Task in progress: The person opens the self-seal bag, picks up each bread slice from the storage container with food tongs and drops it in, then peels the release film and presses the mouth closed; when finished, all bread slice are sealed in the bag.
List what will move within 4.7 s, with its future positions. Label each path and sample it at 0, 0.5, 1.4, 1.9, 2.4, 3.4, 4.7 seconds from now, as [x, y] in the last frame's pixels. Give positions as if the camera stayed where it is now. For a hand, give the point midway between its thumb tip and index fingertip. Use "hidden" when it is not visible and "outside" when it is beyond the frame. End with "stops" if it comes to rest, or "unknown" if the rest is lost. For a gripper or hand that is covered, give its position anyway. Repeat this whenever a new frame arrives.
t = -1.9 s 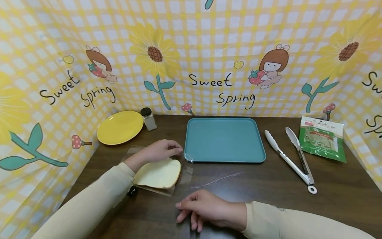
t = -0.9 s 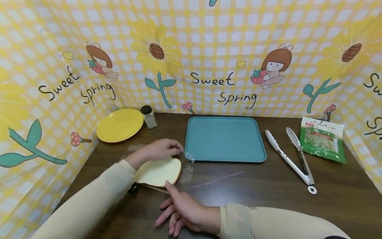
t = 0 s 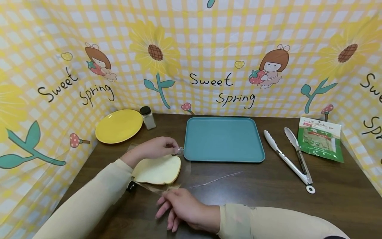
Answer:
clear self-seal bag with bread slices: [158, 169] [162, 161] [174, 150] [183, 146] [188, 171] [195, 168] [188, 175]
left hand: [172, 150] [166, 135] [151, 123] [146, 123] [148, 142] [145, 141] [142, 144]
right hand: [154, 198] [170, 181] [196, 155] [210, 144] [220, 150] [224, 148] [219, 151]

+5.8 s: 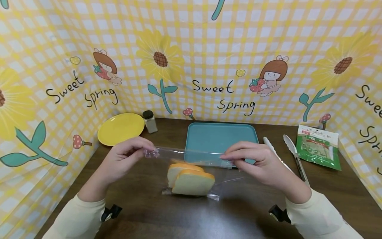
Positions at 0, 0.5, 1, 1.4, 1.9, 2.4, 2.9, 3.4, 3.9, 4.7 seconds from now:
left hand: [144, 151] [145, 148] [149, 145] [152, 149] [147, 147] [148, 152] [149, 153] [150, 155] [152, 153] [153, 153]
right hand: [221, 160] [223, 158] [217, 158] [216, 157] [215, 151] [197, 147] [158, 150] [160, 161] [160, 159] [173, 162]

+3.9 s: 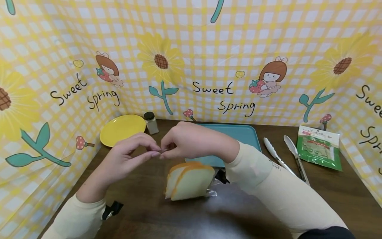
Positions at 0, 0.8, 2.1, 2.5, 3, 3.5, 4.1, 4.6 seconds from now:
clear self-seal bag with bread slices: [189, 178] [189, 178] [188, 176] [184, 176] [162, 184] [155, 174] [154, 164] hidden
left hand: [152, 153] [153, 153] [146, 151] [139, 152] [112, 152] [116, 138] [124, 130] unknown
right hand: [159, 158] [172, 161] [211, 168] [215, 169] [192, 168] [173, 147] [171, 138] unknown

